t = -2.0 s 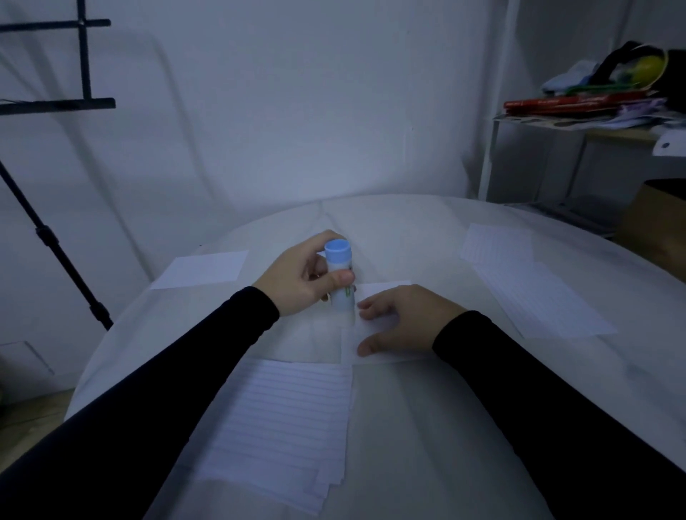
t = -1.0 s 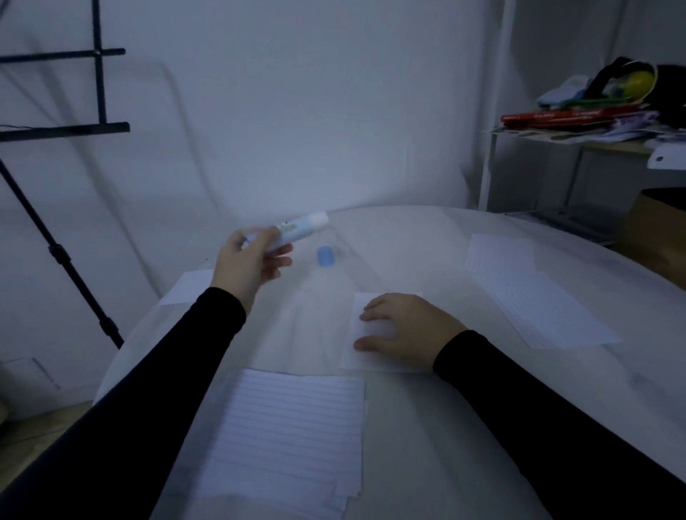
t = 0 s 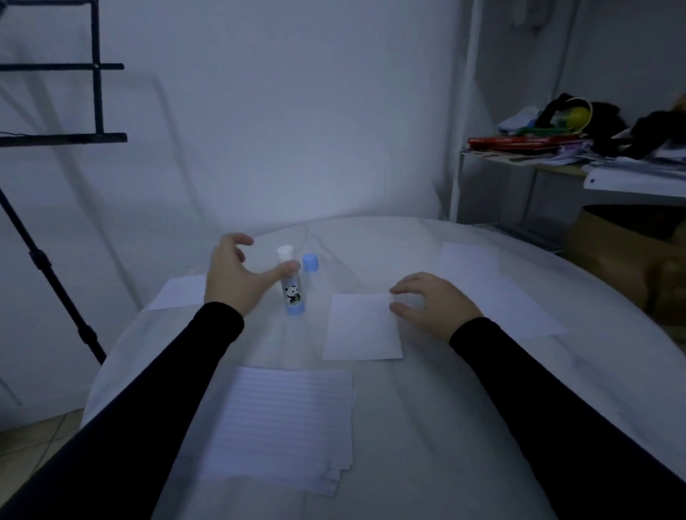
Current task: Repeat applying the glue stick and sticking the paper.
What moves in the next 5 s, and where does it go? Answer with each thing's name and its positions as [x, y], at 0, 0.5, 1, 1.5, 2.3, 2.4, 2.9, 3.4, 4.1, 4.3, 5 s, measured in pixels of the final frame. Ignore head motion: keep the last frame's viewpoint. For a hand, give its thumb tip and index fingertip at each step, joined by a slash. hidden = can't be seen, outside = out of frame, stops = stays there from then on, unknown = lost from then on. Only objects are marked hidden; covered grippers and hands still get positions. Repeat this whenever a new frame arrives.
white paper sheet: [363, 326] [366, 322] [388, 326] [385, 353] [385, 353] [385, 353] hidden hidden hidden hidden hidden
lined paper sheet: [504, 306] [499, 305] [439, 287] [382, 292] [382, 316] [381, 319] [382, 325] [381, 325] [381, 325] [378, 319] [378, 317]
left hand: [294, 262]/[255, 246] [373, 336]/[366, 314] [394, 305]/[386, 306] [351, 277]/[358, 276] [353, 294]/[350, 289] [353, 297]/[350, 293] [354, 304]/[350, 292] [377, 318]/[369, 304] [345, 328]/[341, 310] [357, 334]/[323, 335] [361, 334]/[337, 310]
right hand: [391, 305]/[390, 293] [469, 324]/[463, 302] [450, 302]/[437, 286] [403, 282]/[419, 266] [402, 299]/[408, 292] [402, 305]/[409, 295] [404, 311]/[413, 295] [393, 310]/[398, 293] [389, 348]/[396, 318] [369, 344]/[387, 314] [372, 326]/[413, 304]

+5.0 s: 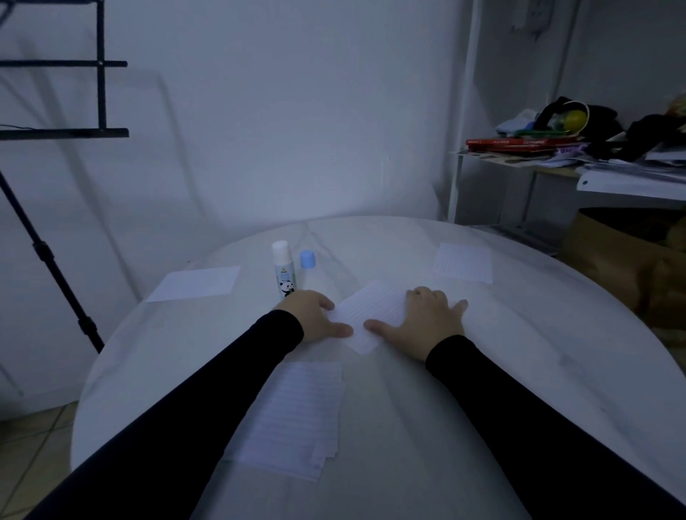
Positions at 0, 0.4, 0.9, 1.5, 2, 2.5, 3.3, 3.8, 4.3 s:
panda glue stick: [284, 271] [284, 271] [281, 266] [275, 263] [275, 263] [275, 263] [275, 263] [291, 267] [387, 277]
lined paper sheet: [370, 313] [362, 313] [356, 301] [325, 300] [278, 330] [273, 409] stops
white paper sheet: [195, 283] [195, 283] [195, 283] [195, 283] [195, 283] [195, 283] [195, 283] [213, 284] [321, 298]
left hand: [353, 329]/[331, 306] [302, 304]/[263, 302] [295, 279]/[283, 275] [255, 253]/[247, 268] [234, 300]/[226, 303] [231, 366]/[206, 342] [231, 286]/[216, 285] [238, 288]/[221, 287] [343, 303]/[324, 298]
right hand: [364, 321]/[406, 301] [366, 324]/[396, 282] [372, 298]/[391, 260] [349, 285]/[350, 277] [300, 305]/[301, 296] [273, 367]/[281, 343] [268, 279]/[291, 258] [275, 276]/[286, 275] [370, 284]/[378, 281]

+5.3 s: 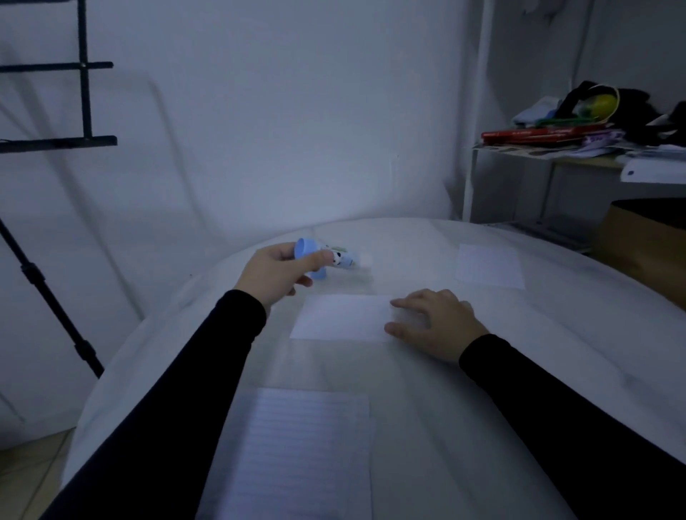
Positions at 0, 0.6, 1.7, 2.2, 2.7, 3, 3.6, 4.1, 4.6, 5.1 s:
panda glue stick: [333, 257] [352, 280] [359, 282] [339, 287] [300, 291] [283, 292] [348, 288] [379, 320] [364, 318] [325, 320]
white paper sheet: [348, 318] [344, 340] [345, 343] [332, 344] [335, 343] [335, 343] [335, 343] [335, 343] [335, 343] [344, 339]
left hand: [330, 251]/[329, 256] [360, 264]/[351, 264] [365, 266]/[357, 266] [346, 270]/[343, 266] [305, 276]/[304, 272] [288, 277]/[287, 275] [360, 275]/[350, 259] [392, 307]/[386, 289] [375, 306]/[372, 286] [333, 311]/[332, 290]
right hand: [386, 321]/[390, 300] [372, 337]/[375, 317] [362, 345]/[366, 325] [362, 345]/[365, 321] [363, 344]/[364, 322] [364, 345]/[365, 323] [373, 334]/[370, 313] [380, 344]/[373, 322] stops

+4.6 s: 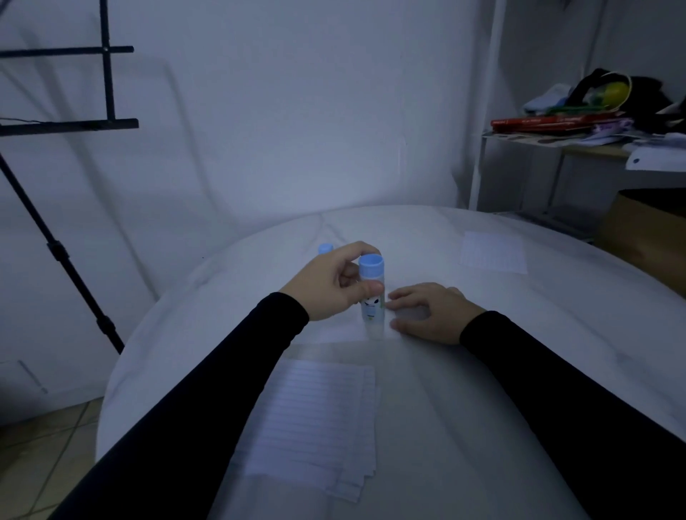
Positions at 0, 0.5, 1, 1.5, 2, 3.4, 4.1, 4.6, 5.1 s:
panda glue stick: [372, 295] [336, 296] [294, 298] [281, 244] [327, 266] [380, 307] [326, 279] [337, 251] [330, 253]
white paper sheet: [345, 322] [352, 317] [346, 317] [362, 312] [373, 321] [374, 330] [380, 322] [375, 321] [371, 314]
left hand: [383, 284]/[380, 266] [343, 288]/[342, 268] [302, 289]/[300, 273] [280, 228]/[274, 216] [334, 253]/[329, 240] [391, 301]/[387, 280] [338, 267]/[329, 251] [348, 237]/[338, 225] [341, 239]/[330, 229]
right hand: [389, 318]/[381, 299] [389, 319]/[381, 299] [389, 319]/[381, 302] [407, 282]/[400, 271] [377, 315]/[373, 295] [380, 327]/[378, 300] [385, 328]/[377, 302] [365, 335]/[363, 307] [367, 329]/[357, 314]

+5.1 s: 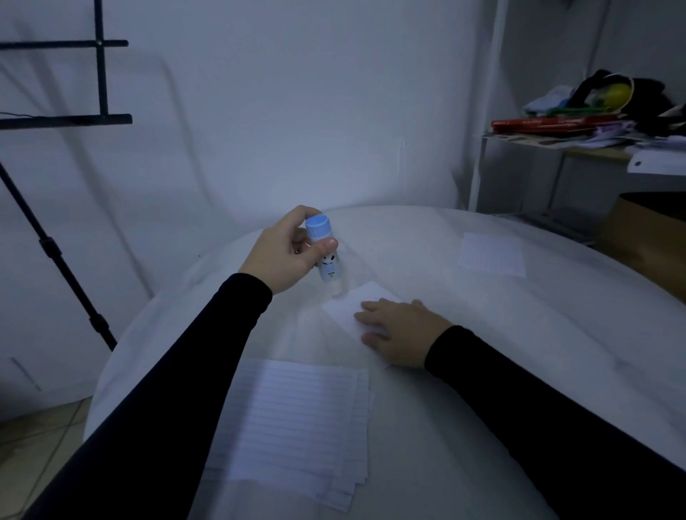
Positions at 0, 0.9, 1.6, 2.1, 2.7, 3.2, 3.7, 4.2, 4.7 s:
panda glue stick: [325, 253] [350, 265] [324, 287] [286, 254] [323, 268] [307, 247] [289, 262] [282, 273] [284, 268]
white paper sheet: [367, 316] [359, 325] [357, 324] [362, 323] [367, 320] [367, 320] [367, 320] [361, 312] [387, 314]
left hand: [336, 239]/[325, 229] [360, 251]/[352, 237] [336, 279]/[332, 261] [269, 231]/[270, 240] [315, 273]/[320, 257] [306, 250]/[310, 249] [302, 284]/[280, 254] [312, 295]/[277, 259] [395, 294]/[378, 281]
right hand: [362, 332]/[353, 316] [363, 335]/[350, 315] [367, 340]/[352, 319] [362, 333]/[355, 313] [369, 325]/[363, 308] [368, 324]/[363, 306] [362, 320]/[357, 303] [360, 316]/[355, 301] [450, 269]/[451, 262]

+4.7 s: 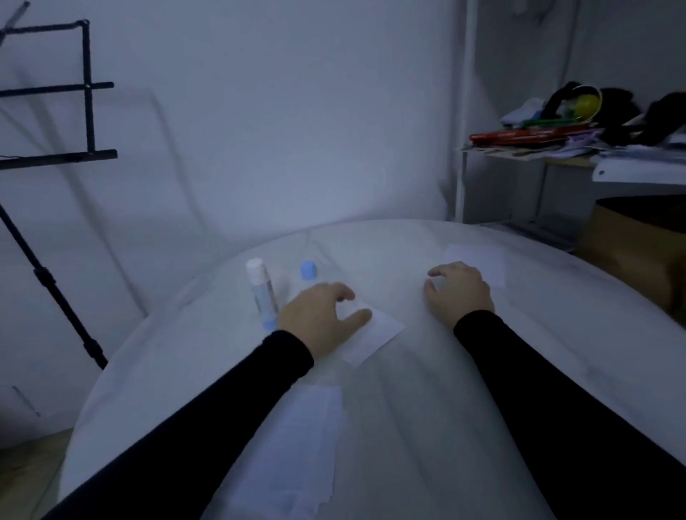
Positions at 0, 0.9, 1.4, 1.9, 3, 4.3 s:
lined paper sheet: [476, 264] [411, 263] [346, 279] [358, 305] [356, 320] [347, 337]
left hand: [370, 310]/[355, 297] [379, 298]/[368, 294] [319, 284]/[325, 279] [334, 304]/[313, 290] [355, 323]/[339, 308] [319, 345]/[312, 331]
right hand: [429, 282]/[431, 275] [416, 262]/[413, 262] [370, 277]/[390, 253] [382, 295]/[388, 297] [364, 321]/[370, 300] [376, 333]/[380, 305]

